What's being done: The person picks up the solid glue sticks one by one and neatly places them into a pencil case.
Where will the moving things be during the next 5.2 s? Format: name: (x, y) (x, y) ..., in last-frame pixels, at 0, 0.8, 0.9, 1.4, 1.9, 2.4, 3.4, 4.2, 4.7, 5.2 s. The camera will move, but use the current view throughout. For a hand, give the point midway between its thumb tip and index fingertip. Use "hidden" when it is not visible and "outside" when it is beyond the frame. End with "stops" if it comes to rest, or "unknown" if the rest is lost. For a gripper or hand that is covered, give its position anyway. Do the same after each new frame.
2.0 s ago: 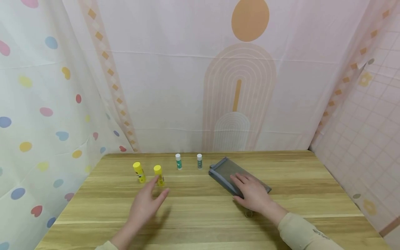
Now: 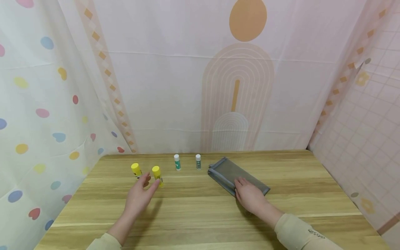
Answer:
yellow glue stick: (157, 176) (157, 176) (157, 176) (157, 176) (158, 176) (158, 177) (170, 179) (187, 182) (200, 183) (209, 183)

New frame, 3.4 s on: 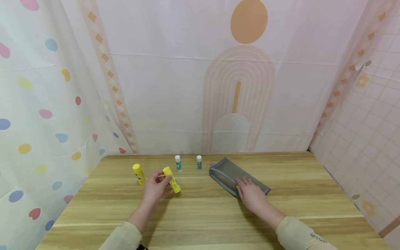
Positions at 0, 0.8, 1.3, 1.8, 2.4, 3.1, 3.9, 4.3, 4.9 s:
yellow glue stick: (171, 180) (188, 183) (201, 184) (210, 184) (219, 185) (223, 184) stops
left hand: (160, 173) (177, 175) (189, 177) (197, 176) (206, 177) (208, 177) stops

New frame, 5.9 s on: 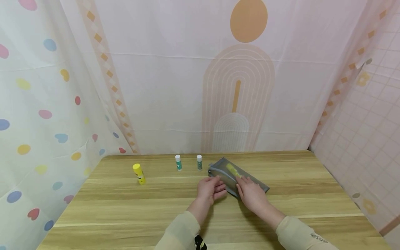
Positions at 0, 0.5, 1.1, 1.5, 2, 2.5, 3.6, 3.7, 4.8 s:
left hand: (209, 176) (205, 177) (203, 177) (201, 176) (193, 173) (188, 169) (173, 167) (171, 167) (137, 167)

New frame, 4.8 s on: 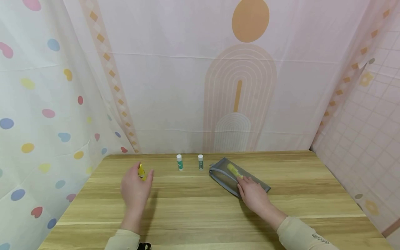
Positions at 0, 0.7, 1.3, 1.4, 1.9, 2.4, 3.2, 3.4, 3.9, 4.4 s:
yellow glue stick: (142, 174) (142, 174) (142, 174) (142, 174) (141, 173) (142, 174) (150, 175) (151, 175) (156, 174) (163, 173)
left hand: (139, 166) (127, 168) (128, 168) (129, 168) (131, 168) (131, 169) (139, 169) (140, 170) (145, 169) (152, 169)

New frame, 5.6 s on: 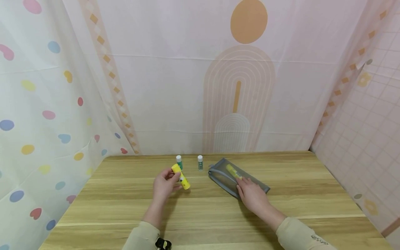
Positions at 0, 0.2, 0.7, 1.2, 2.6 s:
yellow glue stick: (181, 176) (186, 178) (199, 178) (211, 180) hidden
left hand: (170, 171) (175, 172) (188, 173) (199, 174) unknown

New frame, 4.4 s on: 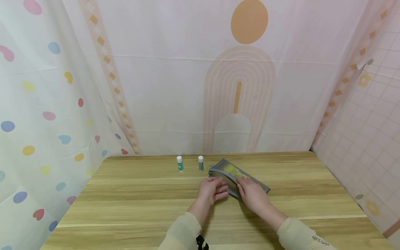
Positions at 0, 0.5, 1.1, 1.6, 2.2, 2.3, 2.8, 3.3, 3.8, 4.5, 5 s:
left hand: (211, 177) (208, 177) (201, 174) (197, 172) (192, 169) (191, 169) (184, 167) (179, 166) (173, 166) (170, 161) (170, 159)

